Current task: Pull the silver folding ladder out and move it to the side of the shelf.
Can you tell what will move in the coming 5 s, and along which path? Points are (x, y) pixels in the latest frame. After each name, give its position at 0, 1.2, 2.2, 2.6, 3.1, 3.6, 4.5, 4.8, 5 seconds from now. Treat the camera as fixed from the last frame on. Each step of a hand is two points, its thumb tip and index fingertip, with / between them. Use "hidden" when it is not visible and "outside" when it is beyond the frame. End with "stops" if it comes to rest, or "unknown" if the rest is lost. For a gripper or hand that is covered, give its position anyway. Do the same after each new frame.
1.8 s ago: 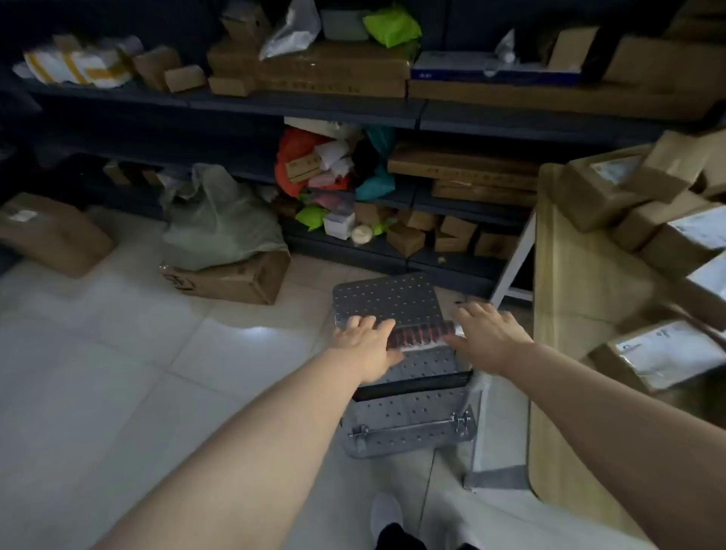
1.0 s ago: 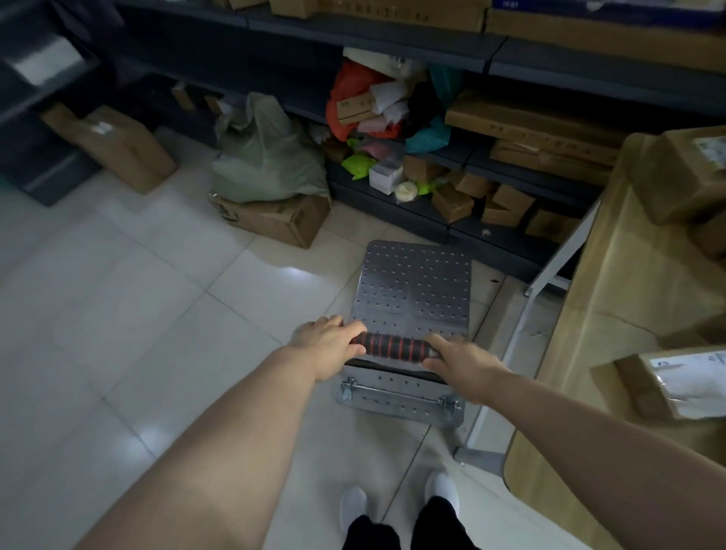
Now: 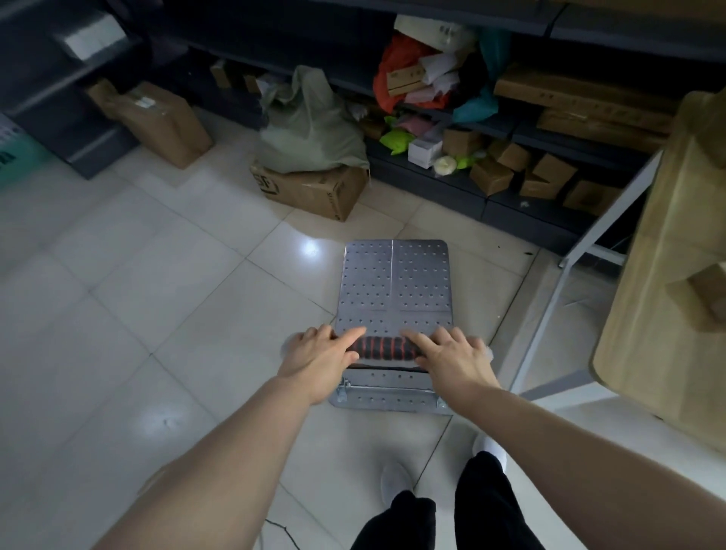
silver folding platform cart: (392, 323) (406, 407) (304, 291) (299, 224) (262, 186) (212, 149) (143, 116) (97, 115) (72, 112)
left hand: (353, 346)/(360, 325) (388, 418)/(378, 394) (297, 299)/(292, 294) (289, 238)/(284, 236) (255, 186)/(251, 187) (215, 157)/(210, 159) (136, 125)/(133, 129) (93, 122)/(91, 127) (67, 122)/(64, 127)
right hand: (417, 351)/(404, 323) (449, 373)/(423, 364) (349, 265)/(327, 259) (328, 210)/(310, 210) (284, 168)/(268, 165) (238, 141)/(228, 138) (157, 110)/(149, 111) (117, 108)/(108, 109) (93, 109)/(85, 110)

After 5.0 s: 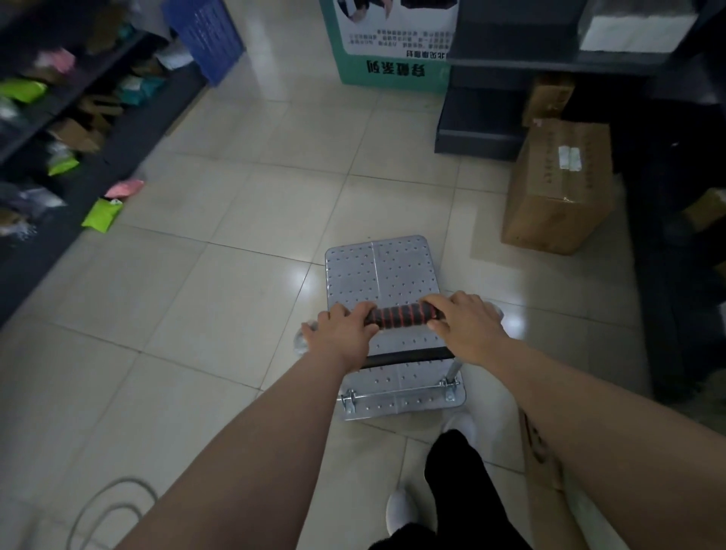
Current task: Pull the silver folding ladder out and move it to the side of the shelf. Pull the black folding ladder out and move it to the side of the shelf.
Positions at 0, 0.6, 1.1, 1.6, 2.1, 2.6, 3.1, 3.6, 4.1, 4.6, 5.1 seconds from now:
silver folding platform cart: (391, 324) (379, 240) (361, 185) (350, 140) (350, 112) (343, 95) (342, 83) stops
left hand: (373, 320)/(372, 304) (358, 188)/(357, 181) (337, 119)/(337, 115) (315, 69)/(315, 70) (321, 36)/(321, 37) (321, 19)/(322, 17) (317, 17)/(316, 12) (291, 21)/(284, 25) (257, 50)/(241, 58) (258, 46)/(245, 50) (329, 35)/(328, 34)
right hand: (431, 318)/(425, 300) (403, 189)/(398, 176) (376, 119)/(373, 112) (351, 72)/(350, 68) (353, 36)/(351, 33) (352, 19)/(352, 11) (338, 10)/(339, 5) (309, 5)/(308, 7) (268, 26)/(259, 28) (275, 23)/(271, 25) (362, 22)/(374, 26)

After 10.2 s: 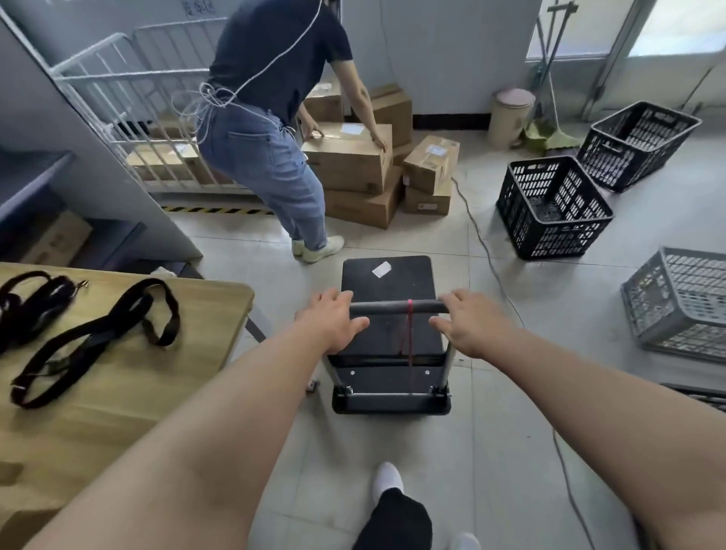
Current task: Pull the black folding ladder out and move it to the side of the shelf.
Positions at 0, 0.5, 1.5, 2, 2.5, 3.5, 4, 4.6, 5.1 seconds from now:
black folding platform cart: (390, 331) (391, 332) (411, 423) (403, 508) outside outside outside outside outside
left hand: (365, 315)/(349, 293) (358, 317)/(347, 315) (419, 544)/(404, 520) outside outside unknown
right hand: (431, 313)/(440, 298) (413, 312)/(418, 308) (515, 533)/(506, 513) outside outside outside unknown

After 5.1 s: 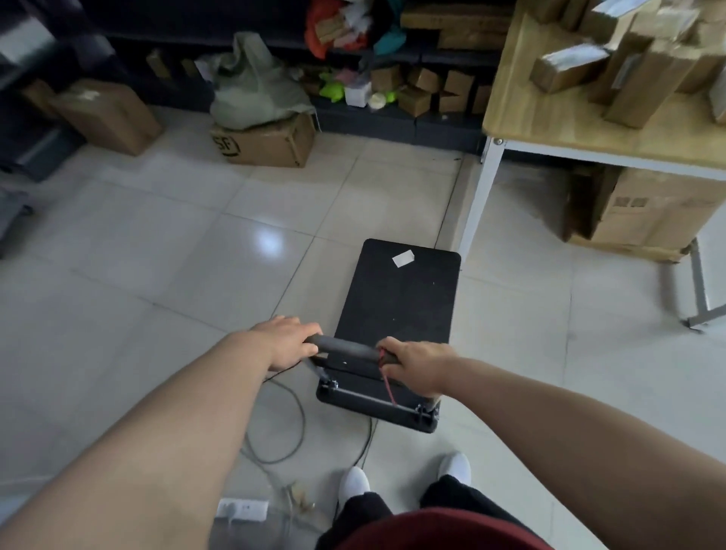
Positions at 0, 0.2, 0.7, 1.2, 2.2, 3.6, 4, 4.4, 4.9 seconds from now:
black folding platform cart: (391, 331) (388, 323) (369, 300) (357, 259) (296, 246) (190, 238) (144, 239) (110, 248) (65, 264)
left hand: (315, 344)/(317, 338) (324, 338)/(324, 331) (331, 285)/(330, 282) (314, 210)/(310, 216) (273, 152)/(270, 162) (121, 122)/(121, 134) (51, 127)/(51, 137) outside outside
right hand: (381, 364)/(377, 350) (390, 346)/(386, 336) (394, 267)/(382, 254) (376, 195)/(357, 179) (303, 127)/(295, 130) (138, 99)/(135, 103) (72, 105)/(69, 109) (18, 116)/(9, 119) outside

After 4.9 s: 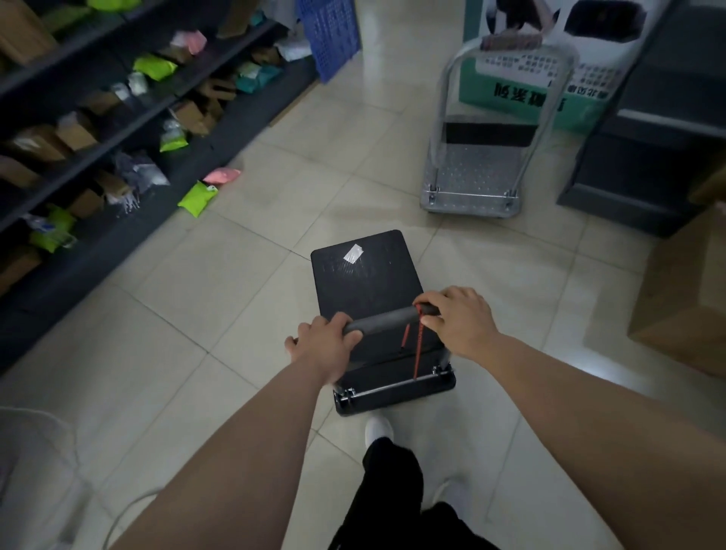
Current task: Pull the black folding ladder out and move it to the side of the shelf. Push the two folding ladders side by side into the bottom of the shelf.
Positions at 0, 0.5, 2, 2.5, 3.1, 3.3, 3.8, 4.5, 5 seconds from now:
silver folding platform cart: (482, 147) (482, 147) (482, 147) (482, 147) (476, 155) (475, 156) (477, 167) (501, 172) (513, 153)
black folding platform cart: (378, 320) (351, 200) (325, 75) (351, 171) stops
left hand: (354, 328)/(346, 326) (340, 204)/(334, 211) (316, 77)/(313, 84) (394, 45)/(394, 42) (500, 42)/(498, 35) (495, 54)/(499, 43) (497, 64)/(502, 56) (525, 43)/(528, 42) (540, 22)/(541, 21)
right hand: (423, 314)/(416, 299) (393, 191)/(388, 183) (356, 69)/(353, 65) (424, 48)/(425, 36) (546, 44)/(551, 36) (545, 44)/(549, 45) (548, 57)/(552, 59) (574, 48)/(576, 55) (588, 30)/(590, 36)

